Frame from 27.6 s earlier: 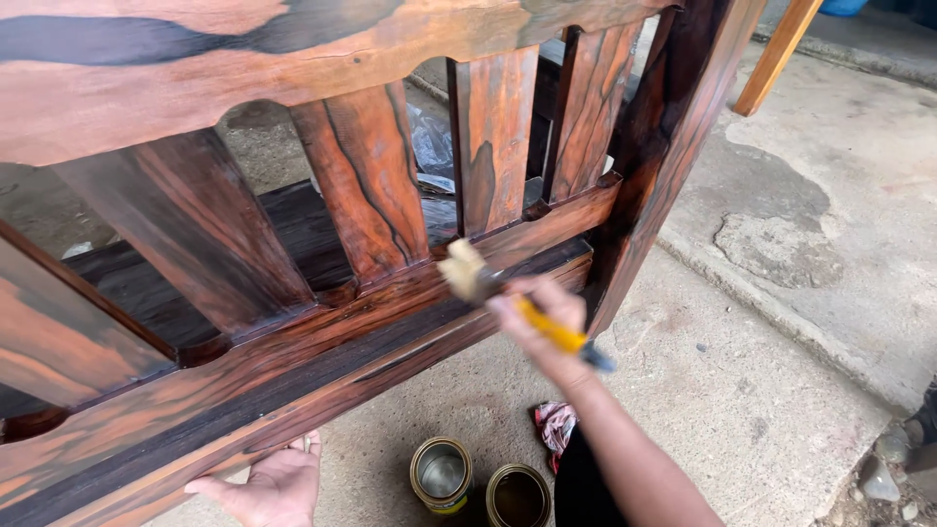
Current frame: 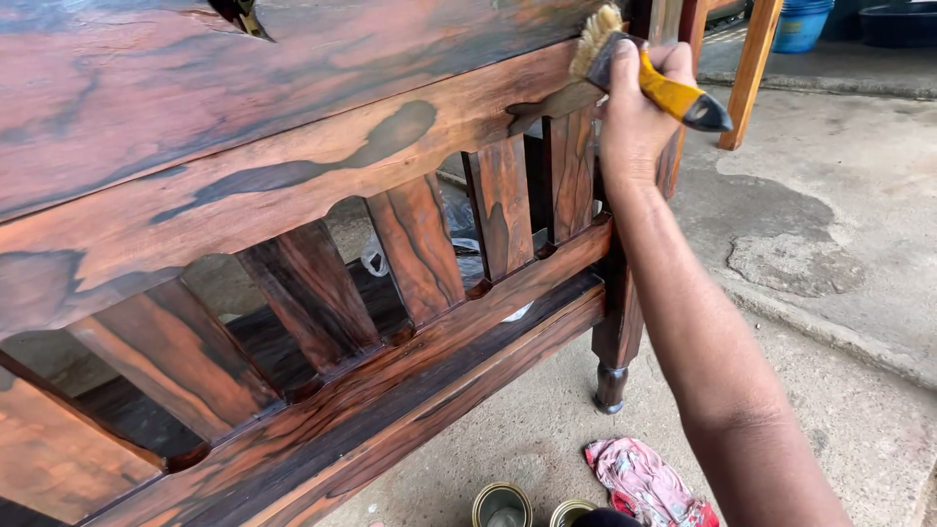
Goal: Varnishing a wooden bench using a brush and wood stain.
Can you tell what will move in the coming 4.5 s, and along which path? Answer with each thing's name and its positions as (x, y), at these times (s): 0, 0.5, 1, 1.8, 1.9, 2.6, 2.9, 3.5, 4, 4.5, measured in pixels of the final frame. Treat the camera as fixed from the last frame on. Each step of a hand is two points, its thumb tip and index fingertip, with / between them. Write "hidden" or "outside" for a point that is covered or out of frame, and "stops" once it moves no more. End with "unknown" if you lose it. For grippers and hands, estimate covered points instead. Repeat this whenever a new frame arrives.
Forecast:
yellow-handled paintbrush: (654, 82) (363, 155) (490, 395) (470, 503) (460, 497) (415, 420) (476, 365) (321, 468) (410, 366) (311, 355)
right hand: (619, 47)/(629, 72) (333, 146)/(363, 148) (460, 375)/(479, 376) (483, 498)/(477, 494) (477, 504)/(470, 496) (371, 441)/(378, 426) (442, 361)/(458, 364) (284, 467)/(301, 450) (362, 379)/(373, 363) (303, 378)/(310, 351)

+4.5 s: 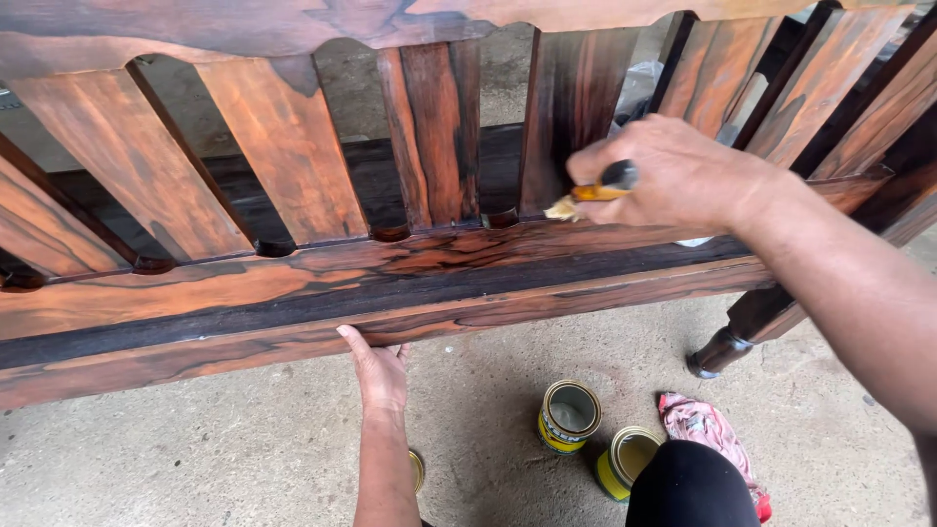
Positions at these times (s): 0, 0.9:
yellow-handled paintbrush: (593, 192) (651, 113)
right hand: (577, 209)/(591, 188) (606, 139)/(615, 110)

